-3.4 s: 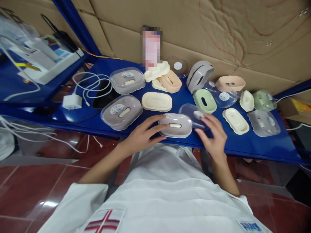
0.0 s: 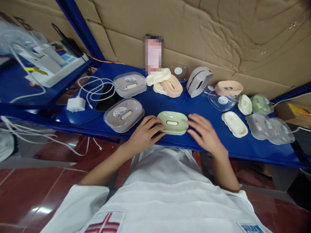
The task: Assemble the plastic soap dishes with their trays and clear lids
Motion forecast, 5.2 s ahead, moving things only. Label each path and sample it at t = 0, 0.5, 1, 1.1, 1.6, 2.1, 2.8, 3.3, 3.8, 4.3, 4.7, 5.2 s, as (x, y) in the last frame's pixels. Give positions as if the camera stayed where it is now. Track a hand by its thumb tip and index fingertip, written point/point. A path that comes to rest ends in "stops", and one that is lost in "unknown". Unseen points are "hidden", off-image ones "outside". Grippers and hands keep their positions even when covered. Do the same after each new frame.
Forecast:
green soap dish: (173, 123) (173, 123) (174, 125) (174, 125) (176, 126) (297, 140) (285, 127) (287, 128) stops
clear lid with sticker: (222, 100) (220, 97) (176, 122) (176, 122) (177, 124) (303, 139) (288, 125) (291, 126) stops
cream drain tray: (235, 124) (235, 124) (235, 124) (235, 124) (235, 124) (235, 124) (235, 124) (235, 124) (191, 118) (179, 121) (174, 123) (173, 130)
gray soap dish: (201, 83) (201, 83) (201, 83) (201, 83) (201, 83) (201, 83) (201, 83) (201, 83) (201, 83) (202, 88) (201, 105) (174, 118)
left hand: (163, 132)/(167, 129) (163, 133)/(166, 129) (165, 135)/(167, 123) (164, 134)/(166, 124) (164, 135)/(168, 124) (163, 135)/(168, 128) (164, 136)/(167, 131) (165, 136)/(167, 132) (165, 136)/(171, 127) (165, 136)/(171, 128) (164, 134)/(167, 129) (164, 134)/(168, 122)
right hand: (190, 130)/(185, 122) (218, 106)/(225, 93) (187, 136)/(183, 121) (186, 136)/(182, 123) (182, 140)/(181, 124) (271, 147)/outside (262, 128)/(288, 124) (279, 131)/(308, 128) (197, 125)/(192, 119) (207, 90)/(208, 81) (196, 118)/(197, 109) (188, 128)/(182, 127)

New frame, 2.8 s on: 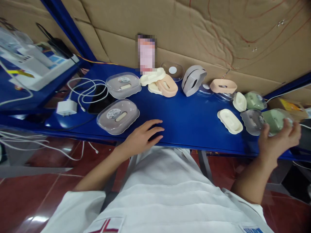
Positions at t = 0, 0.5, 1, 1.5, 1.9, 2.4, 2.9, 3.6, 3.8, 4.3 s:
cream drain tray: (230, 122) (230, 122) (186, 117) (173, 120) (168, 122) (166, 129) hidden hidden hidden hidden
gray soap dish: (196, 82) (196, 82) (196, 82) (197, 87) (196, 104) (170, 118) (169, 122) stops
clear lid with sticker: (173, 71) (173, 71) (173, 71) (173, 71) (173, 71) (173, 71) (173, 71) (173, 71) (172, 71) (185, 84)
left hand: (160, 136)/(164, 131) (161, 136)/(164, 132) (161, 136)/(168, 127) (162, 137)/(167, 128) (160, 134)/(164, 129) (161, 134)/(164, 122) (159, 133)/(162, 130) stops
right hand: (256, 124)/(281, 119) (272, 126)/(299, 122) (193, 124)/(188, 118) (202, 89)/(203, 80) (192, 117)/(193, 107) (184, 127)/(178, 126) (178, 133)/(174, 128) (195, 84)/(194, 79) (181, 76)/(178, 64) (188, 87)/(187, 85)

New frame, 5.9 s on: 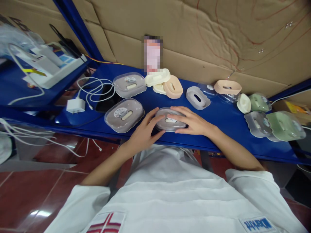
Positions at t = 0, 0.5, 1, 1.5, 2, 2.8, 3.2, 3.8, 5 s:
gray soap dish: (171, 121) (171, 121) (185, 126) (231, 111) stops
clear lid with sticker: (171, 118) (171, 119) (185, 124) (233, 108) stops
peach soap dish: (228, 87) (228, 87) (228, 87) (228, 87) (220, 85) (175, 120) (174, 119) (171, 111) (171, 119)
cream drain tray: (244, 103) (244, 103) (244, 103) (244, 103) (244, 103) (243, 97) (240, 84) (171, 125) hidden
left hand: (163, 131)/(165, 116) (162, 131)/(165, 117) (164, 133)/(168, 119) (164, 134)/(168, 126) (164, 134)/(169, 126) (163, 133)/(167, 128) (162, 130)/(166, 125) (156, 126)/(158, 118) (162, 129)/(164, 125)
right hand: (175, 133)/(166, 117) (175, 134)/(168, 117) (188, 140)/(183, 123) (228, 115)/(233, 100) (217, 93)/(219, 90) (238, 98)/(241, 101) (247, 94)/(248, 88) (182, 129)/(175, 129) (224, 95)/(228, 85)

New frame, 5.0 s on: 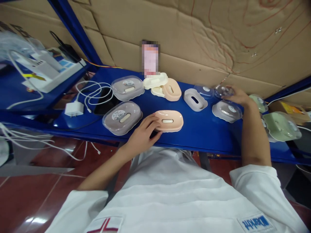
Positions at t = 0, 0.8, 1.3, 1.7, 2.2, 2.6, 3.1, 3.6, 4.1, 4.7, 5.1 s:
green soap dish: (282, 127) (282, 127) (282, 127) (282, 127) (282, 127) (282, 127) (282, 127) (274, 115) (245, 94) (242, 94) (242, 94)
clear lid with sticker: (285, 125) (285, 125) (285, 125) (285, 125) (285, 125) (285, 125) (285, 125) (276, 114) (246, 92) stops
gray soap dish: (227, 111) (227, 111) (227, 111) (227, 111) (230, 112) (231, 102) (234, 98) stops
clear lid with sticker: (228, 109) (228, 109) (228, 109) (228, 109) (230, 109) (230, 99) (235, 97) (235, 97) (235, 97) hidden hidden
clear lid with sticker: (224, 92) (167, 118) stops
clear lid with sticker: hidden (224, 96) (224, 96) (216, 95) (207, 93) stops
left hand: (160, 131)/(162, 127) (161, 132)/(163, 118) (160, 131)/(161, 120) stops
right hand: (221, 96)/(225, 87) (174, 131)/(165, 120) (179, 125)/(172, 115) unknown

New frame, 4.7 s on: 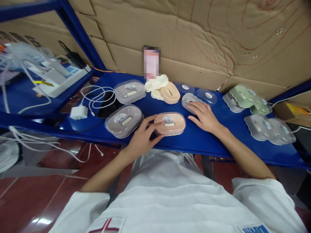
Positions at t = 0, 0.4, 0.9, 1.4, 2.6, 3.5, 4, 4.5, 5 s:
peach soap dish: (170, 124) (170, 124) (204, 126) (230, 114) stops
clear lid with sticker: (169, 121) (169, 121) (205, 123) (232, 111) stops
peach soap dish: (170, 93) (170, 93) (170, 93) (170, 93) (163, 117) (166, 119) (172, 126) (172, 122) (168, 121)
cream drain tray: (157, 95) (157, 95) (157, 95) (157, 95) (162, 96) (172, 138) (172, 143) (166, 137) (164, 134)
left hand: (161, 134)/(162, 124) (161, 134)/(162, 124) (163, 139)/(169, 127) (164, 140)/(168, 132) (155, 130)/(159, 121) (157, 130)/(161, 123) (164, 139)/(166, 132) (164, 142)/(169, 129) (163, 140)/(162, 128)
right hand: (188, 117)/(185, 107) (196, 111)/(196, 98) (206, 137)/(207, 121) (190, 111)/(190, 97) (175, 107)/(167, 102) (174, 140)/(173, 130) (182, 138)/(177, 123) (181, 133)/(176, 122) (180, 130)/(173, 123)

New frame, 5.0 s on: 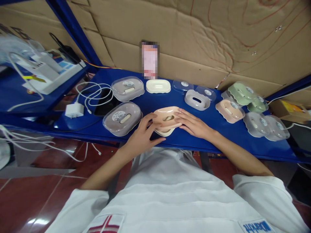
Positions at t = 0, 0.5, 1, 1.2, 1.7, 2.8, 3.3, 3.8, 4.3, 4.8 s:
peach soap dish: (168, 118) (169, 117) (168, 119) (176, 107) (173, 114) (169, 119) (170, 122) (170, 121) (170, 120) (210, 88)
cream drain tray: (164, 131) (163, 129) (166, 125) (167, 123) (171, 126) hidden hidden hidden hidden hidden
clear lid with sticker: (206, 93) (206, 93) (206, 93) (206, 93) (206, 93) hidden (191, 98) (169, 118) (170, 117) (211, 85)
left hand: (163, 138)/(162, 125) (162, 132)/(161, 123) (161, 133)/(157, 123) (167, 133)/(160, 115) (161, 128)/(164, 114) (160, 128)/(162, 123) (161, 129)/(162, 118) (162, 130)/(162, 112) (162, 130)/(163, 114) (162, 130)/(165, 117)
right hand: (180, 127)/(173, 120) (182, 127)/(175, 121) (183, 127)/(175, 124) (189, 118)/(185, 112) (188, 124)/(183, 117) unknown

